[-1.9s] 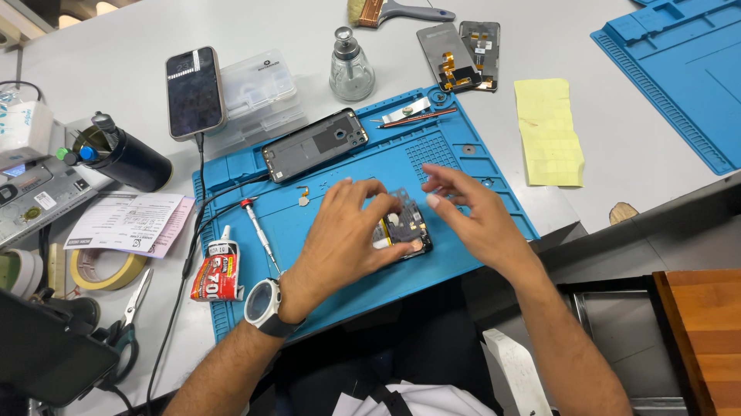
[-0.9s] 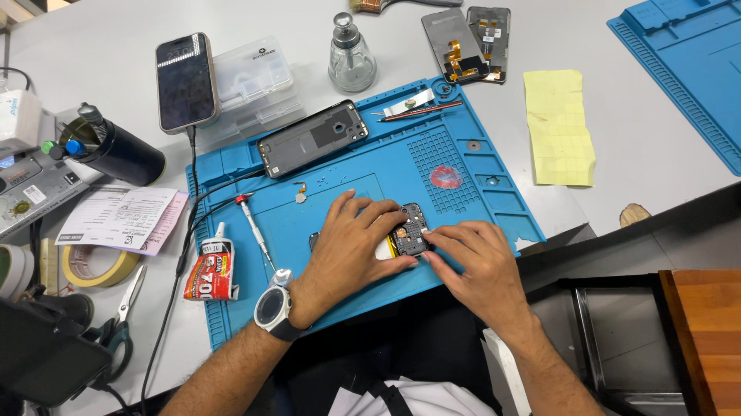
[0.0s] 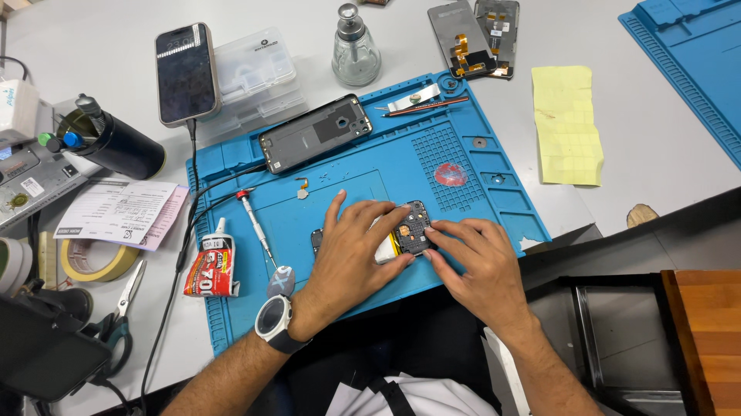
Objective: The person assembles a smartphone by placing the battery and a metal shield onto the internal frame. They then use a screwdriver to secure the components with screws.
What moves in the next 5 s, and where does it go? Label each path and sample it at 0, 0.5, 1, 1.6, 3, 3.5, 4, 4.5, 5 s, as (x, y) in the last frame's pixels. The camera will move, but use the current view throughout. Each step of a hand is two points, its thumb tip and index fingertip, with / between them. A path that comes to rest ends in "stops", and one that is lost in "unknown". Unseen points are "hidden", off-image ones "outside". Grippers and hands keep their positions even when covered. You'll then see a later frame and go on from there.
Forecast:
black perforated shield plate: (413, 228) (435, 228) (473, 213) (440, 227) (451, 209) stops
small fingerprint sensor with flex cable: (302, 192) (302, 192) (301, 182) (405, 228) (406, 229) (410, 236) (410, 236) (408, 243) (408, 236)
left hand: (409, 256)/(408, 207) (359, 215)/(372, 198) (297, 192)/(298, 188) (403, 237)/(402, 221) (396, 228)/(409, 223) (404, 226)/(413, 229) (406, 228)/(414, 228) (399, 247)/(409, 237) (392, 251)/(407, 233)
right hand: (430, 250)/(427, 236) (444, 240)/(459, 195) (491, 216)/(496, 180) (458, 239)/(464, 193) (467, 219)/(457, 200) (421, 269)/(412, 252) (417, 270)/(407, 252) (412, 277)/(408, 252) (417, 276)/(415, 247)

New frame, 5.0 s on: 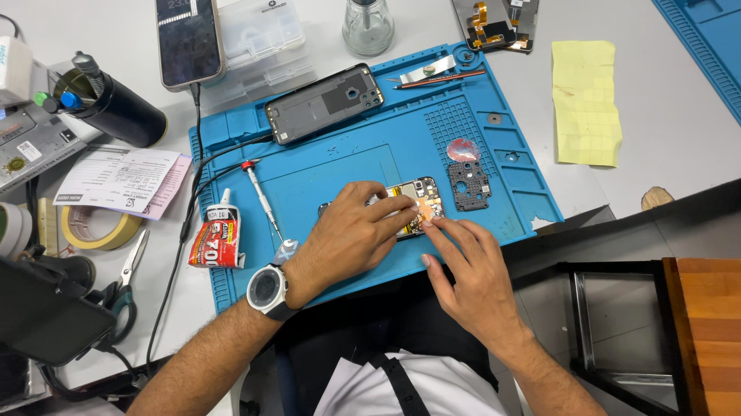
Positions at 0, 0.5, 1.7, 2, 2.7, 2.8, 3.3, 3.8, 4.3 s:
black perforated shield plate: (469, 186) (469, 186) (469, 186) (469, 186) (469, 186) (467, 185) (471, 194) (420, 210) (422, 207)
left hand: (400, 228)/(417, 210) (398, 232)/(414, 212) (400, 241)/(416, 224) (404, 240)/(416, 220) (400, 242)/(413, 226) (401, 237)/(416, 214) (396, 218)/(405, 195) (399, 223)/(399, 183) (417, 233)/(408, 189)
right hand: (426, 253)/(426, 224) (423, 254)/(416, 226) (424, 254)/(421, 222) (423, 254)/(421, 223) (470, 215)/(468, 144) (471, 213)/(464, 146) (470, 195)/(457, 153) (416, 194)/(398, 176) (432, 234)/(423, 182)

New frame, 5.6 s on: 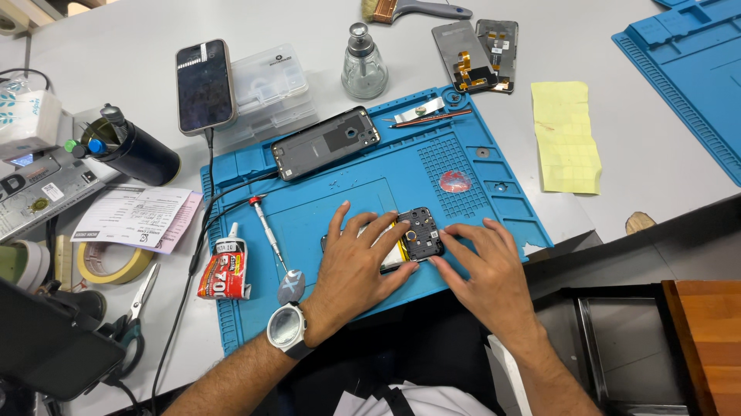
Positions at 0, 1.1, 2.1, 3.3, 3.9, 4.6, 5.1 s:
left hand: (415, 263)/(409, 223) (416, 263)/(417, 226) (417, 259)/(416, 222) (369, 237)/(397, 216) (412, 265)/(405, 214) (413, 271)/(406, 214) (412, 272)/(405, 214)
right hand: (434, 258)/(438, 237) (438, 251)/(438, 238) (434, 255)/(434, 234) (427, 253)/(423, 213) stops

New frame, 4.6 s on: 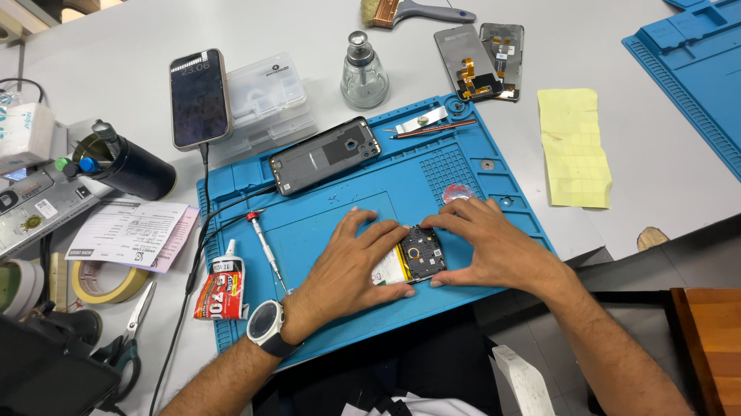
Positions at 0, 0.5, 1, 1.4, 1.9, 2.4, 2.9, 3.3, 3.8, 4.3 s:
silver screwdriver with red cap: (266, 248) (266, 248) (266, 248) (254, 221) (268, 208) (323, 181) (325, 179) (358, 214) (366, 215) (364, 215)
left hand: (414, 290)/(407, 229) (413, 291)/(405, 230) (411, 290)/(406, 244) (315, 223)/(299, 191) (268, 212)/(259, 166) (334, 194)/(316, 145) (338, 186)/(316, 142) (380, 219)/(349, 178) (388, 225)/(359, 181) (386, 223)/(357, 180)
right hand: (430, 286)/(422, 226) (429, 286)/(423, 229) (434, 263)/(426, 228) (414, 300)/(417, 268) (409, 302)/(414, 269) stops

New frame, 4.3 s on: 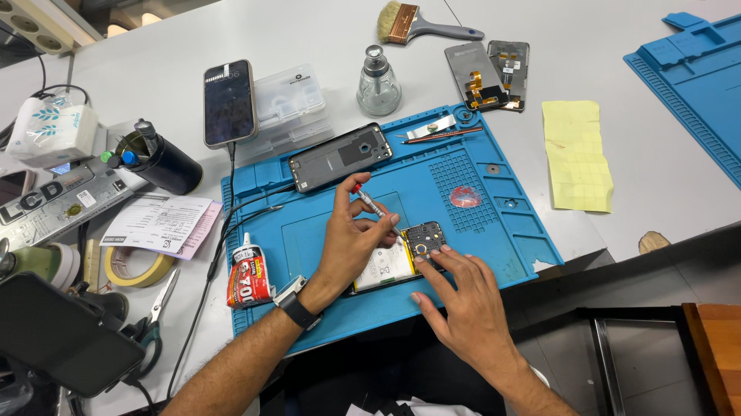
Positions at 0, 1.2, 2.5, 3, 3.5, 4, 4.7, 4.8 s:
silver screwdriver with red cap: (377, 210) (414, 229) (328, 174) (343, 174) (371, 197) (372, 198) (410, 218) (417, 222)
left hand: (397, 217)/(372, 177) (409, 239)/(435, 202) (342, 181)/(309, 137) (359, 180)/(326, 137) (391, 198)/(357, 163) (392, 199)/(358, 165) (418, 225)/(429, 202) (415, 225)/(435, 192)

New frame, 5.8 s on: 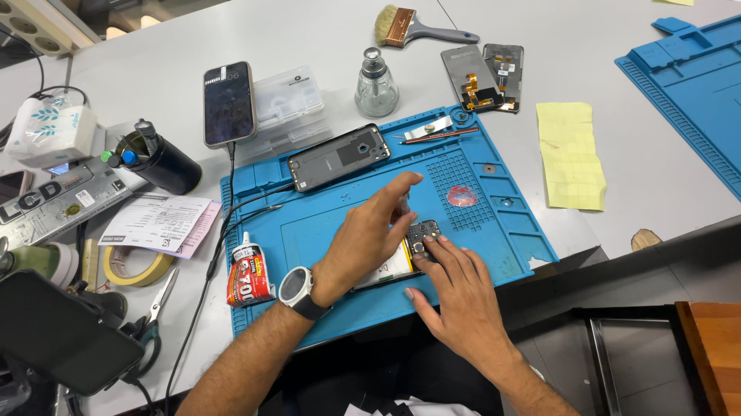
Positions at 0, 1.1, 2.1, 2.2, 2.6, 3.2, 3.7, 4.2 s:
silver screwdriver with red cap: (404, 207) (362, 183) (386, 192) (385, 191) (385, 192) (383, 192) (387, 192) (403, 208)
left hand: (411, 219)/(417, 175) (382, 187)/(348, 151) (405, 194)/(376, 161) (404, 194)/(374, 160) (403, 194)/(375, 161) (400, 194)/(373, 162) (408, 199)/(372, 155) (422, 218)/(384, 171)
right hand: (410, 290)/(416, 257) (411, 291)/(417, 259) (412, 290)/(418, 259) (412, 290)/(418, 259) (412, 291)/(419, 260) (412, 292)/(418, 260) (436, 243)/(439, 222) (438, 238)/(436, 233)

